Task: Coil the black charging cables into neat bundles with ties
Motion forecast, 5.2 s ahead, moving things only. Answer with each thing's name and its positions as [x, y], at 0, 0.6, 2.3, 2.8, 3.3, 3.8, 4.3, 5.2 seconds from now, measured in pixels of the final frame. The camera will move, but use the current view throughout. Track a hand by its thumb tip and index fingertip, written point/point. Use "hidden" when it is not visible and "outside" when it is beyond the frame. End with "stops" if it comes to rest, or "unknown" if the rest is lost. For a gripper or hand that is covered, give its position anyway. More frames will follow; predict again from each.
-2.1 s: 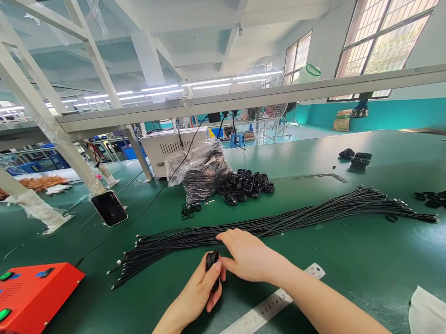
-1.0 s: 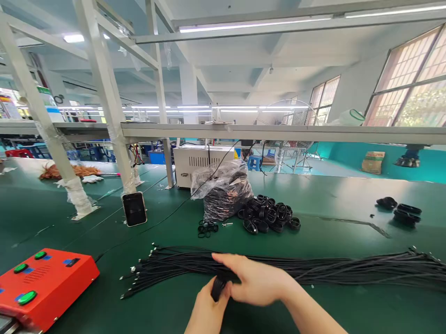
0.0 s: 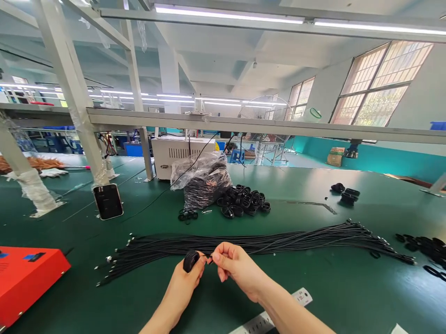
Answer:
black charging cable: [191, 261] [201, 272] [200, 269] [212, 265] [206, 266] [207, 273] [206, 283] [209, 266]
left hand: [210, 254]/[208, 263] [215, 264]/[215, 270] unknown
right hand: [212, 249]/[215, 258] [222, 285]/[218, 284] [212, 257]/[213, 257] [220, 249]/[214, 242] [218, 250]/[211, 246] [217, 264]/[222, 269] [213, 260]/[216, 267] [216, 248]/[216, 256]

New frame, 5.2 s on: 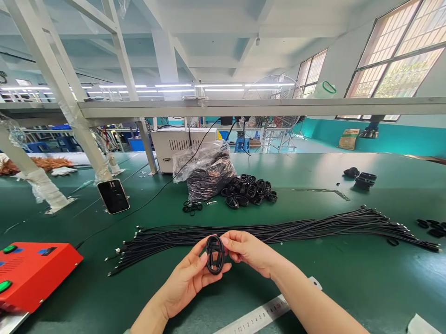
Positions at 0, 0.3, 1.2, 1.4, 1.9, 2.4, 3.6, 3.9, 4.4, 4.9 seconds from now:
left hand: [209, 251]/[215, 236] [211, 255]/[213, 235] [222, 268]/[217, 241] [216, 263]/[213, 237] [217, 266]/[210, 233] [223, 271]/[217, 239] [222, 267]/[217, 240] [219, 262]/[211, 230] [224, 273]/[217, 242] [222, 274]/[216, 243]
right hand: [220, 238]/[221, 246] [219, 239]/[220, 239] [215, 264]/[217, 272] [220, 256]/[226, 264] [221, 243]/[221, 249] [212, 253]/[223, 260] [210, 275]/[203, 242] [217, 281]/[210, 231] [218, 263]/[223, 266] [222, 258]/[228, 263]

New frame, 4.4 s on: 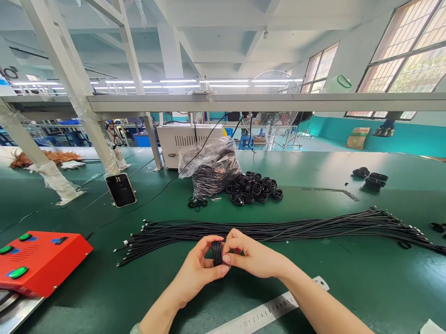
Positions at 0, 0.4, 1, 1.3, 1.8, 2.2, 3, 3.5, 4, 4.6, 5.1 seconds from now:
black charging cable: [217, 253] [215, 254] [216, 261] [217, 247] [219, 252] [214, 249] [215, 252] [212, 256] [208, 256] [212, 262] [213, 258]
left hand: [228, 267]/[222, 237] [227, 268]/[221, 238] [215, 264]/[217, 228] [227, 263]/[214, 223] [226, 265]/[222, 232] [226, 267]/[216, 228] [226, 270]/[220, 233] [220, 270]/[216, 232] [217, 274]/[213, 231] [221, 286]/[218, 236] [220, 271]/[218, 237]
right hand: [223, 258]/[227, 261] [226, 253]/[233, 258] [230, 249]/[218, 248] [218, 248]/[226, 248] [219, 244]/[227, 254] [217, 257]/[226, 257] [215, 255]/[223, 252] [222, 226]/[219, 248] [216, 250]/[211, 250] [215, 267]/[216, 259] [227, 263]/[226, 261]

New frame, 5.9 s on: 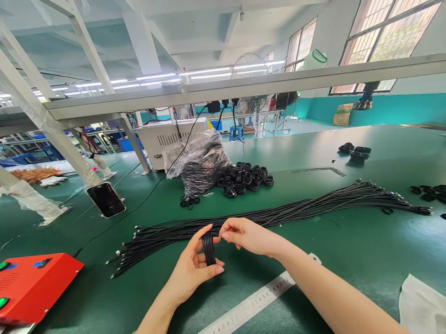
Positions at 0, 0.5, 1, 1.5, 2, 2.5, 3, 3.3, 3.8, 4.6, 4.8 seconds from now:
black charging cable: [209, 250] [209, 250] [212, 246] [208, 244] [211, 251] [212, 253] [212, 253] [211, 255] [208, 258] [192, 256] [199, 259]
left hand: [223, 266]/[210, 226] [215, 259]/[215, 233] [207, 241]/[211, 227] [215, 254]/[208, 224] [219, 260]/[213, 231] [220, 266]/[213, 234] [220, 264]/[213, 233] [218, 266]/[213, 235] [214, 268]/[209, 236] [188, 264]/[193, 226] [194, 267]/[203, 229]
right hand: [225, 235]/[223, 237] [212, 274]/[198, 233] [207, 274]/[200, 225] [215, 246]/[214, 241] [214, 254]/[218, 253] [218, 251]/[225, 252] [217, 249]/[225, 252] [219, 247]/[227, 248] [219, 246]/[227, 247] [221, 222]/[227, 229] [215, 254]/[213, 220]

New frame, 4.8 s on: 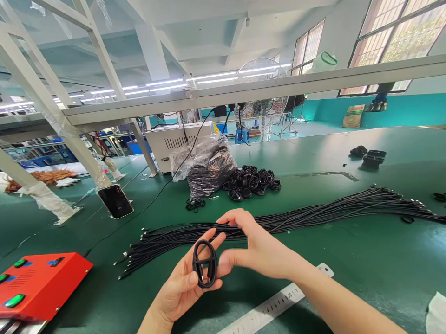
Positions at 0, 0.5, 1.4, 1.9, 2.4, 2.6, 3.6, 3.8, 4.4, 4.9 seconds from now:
black charging cable: [205, 263] [221, 251] [218, 254] [216, 258] [216, 258] [215, 252] [250, 284] [250, 283] [246, 280] [234, 284]
left hand: [200, 271]/[209, 233] [218, 260]/[214, 228] [228, 267]/[220, 235] [222, 268]/[216, 236] [225, 269]/[223, 241] [228, 263]/[219, 233] [265, 306]/[255, 261] [263, 304]/[254, 261] [236, 268]/[245, 250] [225, 252]/[245, 251]
right hand: [221, 259]/[220, 224] [226, 267]/[208, 227] [226, 258]/[227, 263] [229, 243]/[232, 248] [220, 289]/[203, 239] [222, 273]/[206, 234] [253, 267]/[262, 282] [252, 266]/[261, 282] [266, 248]/[263, 270] [253, 283]/[253, 263]

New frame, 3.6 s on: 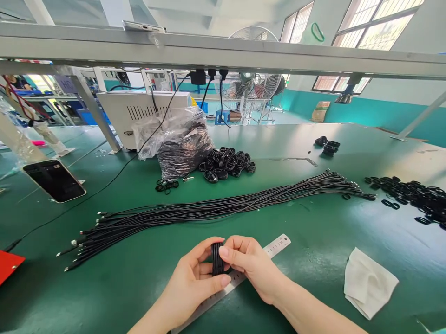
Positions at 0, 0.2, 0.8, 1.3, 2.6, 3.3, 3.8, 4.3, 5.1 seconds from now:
black charging cable: [218, 260] [218, 259] [215, 257] [203, 262] hidden hidden hidden hidden hidden
black charging cable: hidden hidden hidden hidden hidden [217, 168] [205, 249] outside [187, 312]
left hand: [230, 277]/[225, 239] [229, 275]/[224, 239] [205, 247]/[216, 230] [195, 234]/[216, 231] [173, 222]/[175, 214] [213, 265]/[224, 263] [232, 308]/[252, 296] outside/[189, 278] [197, 333]/[213, 278]
right hand: [221, 245]/[229, 257] [221, 244]/[228, 257] [235, 227]/[231, 246] [221, 259]/[222, 241] [206, 214]/[201, 214] [221, 210]/[202, 213] [215, 224]/[200, 234] unknown

